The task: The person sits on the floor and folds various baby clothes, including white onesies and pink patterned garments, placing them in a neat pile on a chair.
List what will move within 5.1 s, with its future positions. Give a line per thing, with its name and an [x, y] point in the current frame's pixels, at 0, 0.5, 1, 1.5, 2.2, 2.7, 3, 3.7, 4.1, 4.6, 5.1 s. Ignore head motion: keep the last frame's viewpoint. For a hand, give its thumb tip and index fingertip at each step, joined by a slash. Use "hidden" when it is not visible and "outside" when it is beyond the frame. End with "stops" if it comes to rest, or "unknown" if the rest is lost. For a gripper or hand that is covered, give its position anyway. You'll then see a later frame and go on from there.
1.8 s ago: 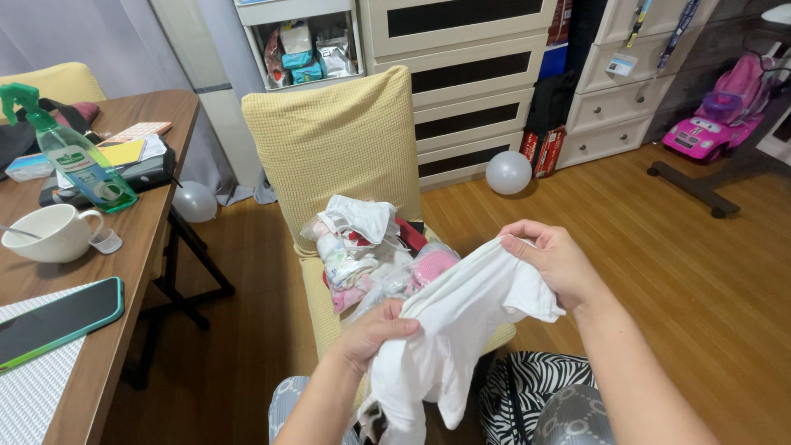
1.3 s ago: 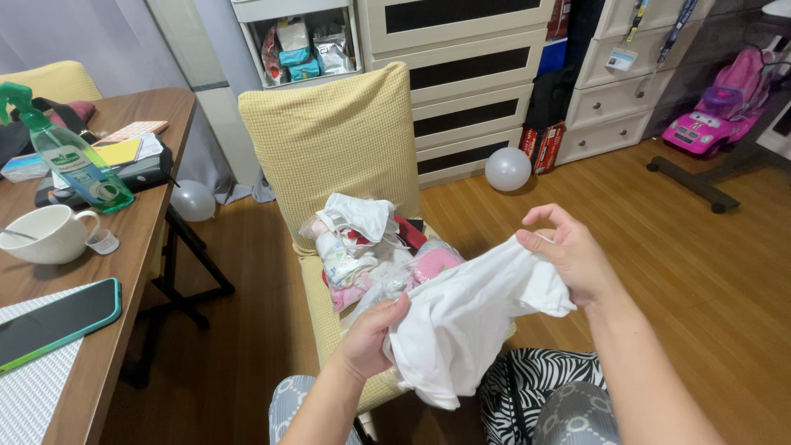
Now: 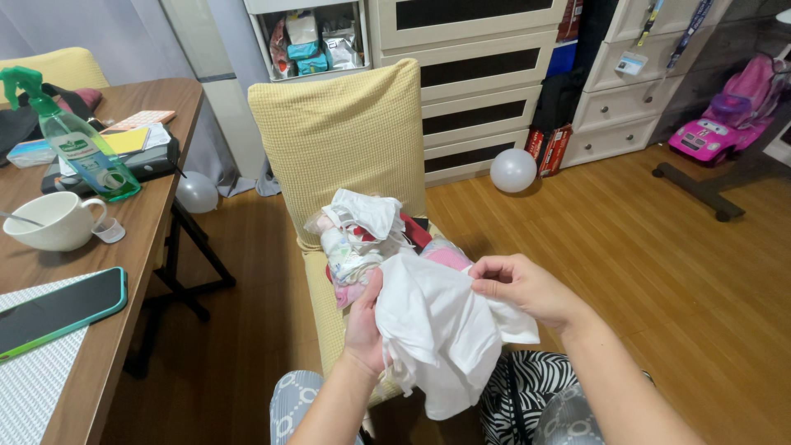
white short-sleeved baby shirt: [441, 329] [457, 299] [355, 165] [360, 189] stops
pastel-print baby garment with ties: hidden hidden hidden hidden [381, 333] [395, 300] [417, 298] [433, 286] [448, 285] [445, 296] [418, 299]
left hand: [375, 268]/[415, 264] [443, 280]/[436, 265] [366, 188]/[375, 164] [348, 311]/[346, 312] [368, 351]/[363, 331] [387, 312]/[383, 288] [407, 308]/[399, 289] [418, 305]/[408, 284] [432, 311]/[421, 286] [413, 300]/[416, 298] [410, 301]/[410, 292]
right hand: [474, 289]/[471, 290] [472, 264]/[465, 255] [472, 268]/[469, 267] [399, 327]/[401, 297] [423, 299]/[425, 295] [410, 285]/[409, 281] [445, 278]/[442, 276] [442, 300]/[433, 282] [447, 306]/[442, 281] [453, 303]/[438, 281] [426, 311]/[433, 290]

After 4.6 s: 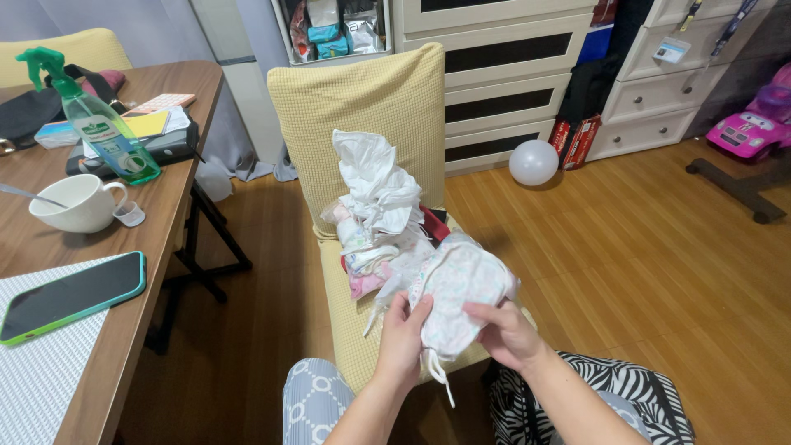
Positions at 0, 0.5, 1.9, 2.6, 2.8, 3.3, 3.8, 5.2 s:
pastel-print baby garment with ties: [460, 294] [432, 298] [409, 312] [359, 328] [338, 311] [317, 308] [344, 322] [328, 349]
clear plastic bag: hidden hidden [422, 302] [422, 302] [408, 303] [407, 291] [400, 296] [415, 328]
left hand: [427, 297]/[430, 294] [423, 297]/[424, 287] [400, 334]/[398, 331] [359, 355]/[355, 339] [346, 336]/[341, 322] [343, 336]/[332, 322] [370, 346]/[331, 341] [370, 314]/[372, 301]
right hand: [468, 302]/[453, 278] [440, 309]/[448, 287] [397, 343]/[395, 323] [395, 352]/[398, 338] [413, 332]/[413, 306] [418, 287]/[410, 274] [384, 307]/[389, 274] [429, 284]/[418, 273]

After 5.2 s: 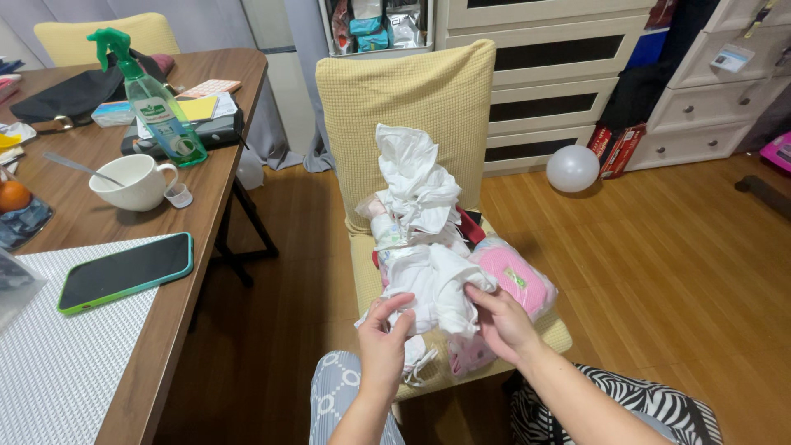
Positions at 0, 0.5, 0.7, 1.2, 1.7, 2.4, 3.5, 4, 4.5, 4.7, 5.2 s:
white baby shirt with blue lettering: [445, 287] [510, 296] [509, 326] [490, 325] [487, 330] [472, 326] [436, 279] [442, 293] [448, 313] [447, 318] [456, 321]
white side-tie baby shirt: [408, 297] [413, 319] [421, 323] [470, 399] [466, 395] [448, 406] hidden hidden hidden hidden hidden
left hand: [412, 314]/[414, 301] [374, 305]/[368, 288] [407, 314]/[418, 305] [472, 349]/[470, 334] [452, 318]/[456, 330] [452, 327]/[447, 314] [405, 279]/[424, 286] [411, 294]/[414, 286] [417, 303]/[419, 296] [413, 306]/[419, 296] [423, 310]/[431, 302]
right hand: [472, 288]/[460, 276] [524, 274]/[504, 263] [504, 301]/[484, 285] [562, 269]/[509, 264] [503, 331]/[489, 293] [491, 345]/[478, 296] [486, 311]/[445, 264] [499, 335]/[453, 283] [489, 286]/[458, 286] [497, 282]/[462, 284] [505, 286]/[475, 303]

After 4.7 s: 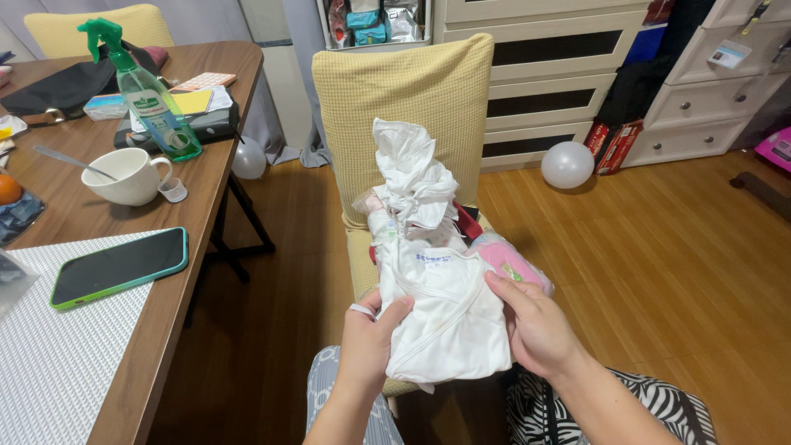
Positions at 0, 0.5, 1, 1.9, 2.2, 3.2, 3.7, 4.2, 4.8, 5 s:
white baby shirt with blue lettering: [442, 313] [451, 315] [443, 304] [416, 161] [417, 168] stops
white side-tie baby shirt: hidden hidden hidden [400, 277] [424, 276] [516, 332] [513, 311] [519, 300] [548, 296] [556, 314]
left hand: [408, 301]/[415, 291] [419, 305]/[426, 297] [417, 302]/[418, 293] [365, 277]/[366, 263] [387, 272]/[389, 255] [466, 304]/[474, 298] [466, 282]/[455, 269] [453, 262]/[451, 256] [451, 200]/[445, 191] [536, 293]/[519, 271]
right hand: [493, 276]/[458, 279] [501, 281]/[471, 297] [467, 317]/[459, 279] [434, 198]/[449, 176] [447, 247]/[430, 243] [557, 307]/[545, 297] [569, 284]/[562, 259] [570, 258]/[564, 253] [602, 205]/[582, 220] [580, 206]/[563, 223]

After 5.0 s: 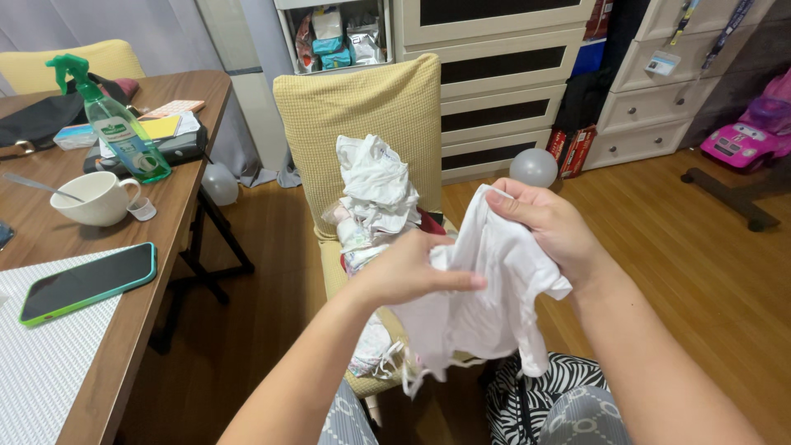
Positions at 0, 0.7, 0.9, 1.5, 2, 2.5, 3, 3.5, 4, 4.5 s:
white side-tie baby shirt: [484, 287] [477, 281] [456, 299] [446, 318] [449, 308] [455, 308] [449, 308] [464, 315] [469, 323] [465, 305]
left hand: [467, 270]/[456, 255] [445, 255]/[450, 259] [444, 254]/[445, 261] [384, 245]/[423, 242] [377, 275]/[409, 267] [365, 266]/[398, 259] [378, 300]/[388, 250] [452, 298]/[441, 261] [414, 281]/[425, 265] [380, 270]/[408, 257]
right hand: [494, 190]/[483, 206] [553, 212]/[513, 205] [477, 263]/[459, 246] [493, 258]/[475, 250] [511, 301]/[487, 269] [524, 313]/[497, 273] [524, 306]/[497, 269] [498, 289]/[471, 272] [527, 276]/[494, 272] [554, 280]/[521, 267]

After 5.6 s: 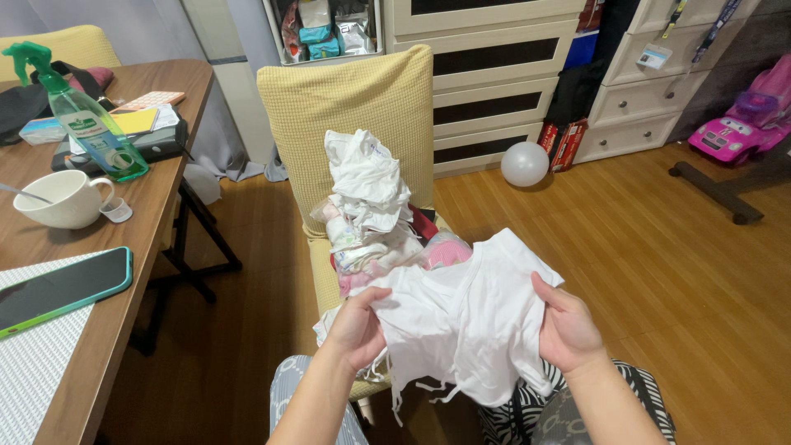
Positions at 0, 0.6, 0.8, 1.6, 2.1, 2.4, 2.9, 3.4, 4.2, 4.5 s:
white side-tie baby shirt: [460, 316] [467, 317] [450, 299] [363, 167] stops
pink unicorn-print baby garment: hidden hidden hidden [434, 330] [434, 326] [428, 333] [389, 340] [430, 314] [472, 308] [473, 335]
clear plastic bag: hidden [403, 287] [403, 287] [403, 287] [412, 302] [411, 305] [400, 300] stops
left hand: [385, 287]/[408, 278] [448, 313]/[443, 276] [435, 288]/[434, 264] [356, 202]/[355, 201] [419, 333]/[411, 330] [417, 351]/[405, 332] [390, 349]/[362, 314] [399, 324]/[398, 306] [413, 359]/[415, 349] [402, 330]/[390, 310]
right hand: [538, 272]/[502, 265] [502, 282]/[469, 280] [493, 266]/[471, 253] [480, 296]/[471, 293] [455, 334]/[454, 329] [454, 341]/[453, 322] [417, 335]/[405, 321] [469, 310]/[454, 302] [539, 251]/[516, 237] [520, 256]/[486, 251]

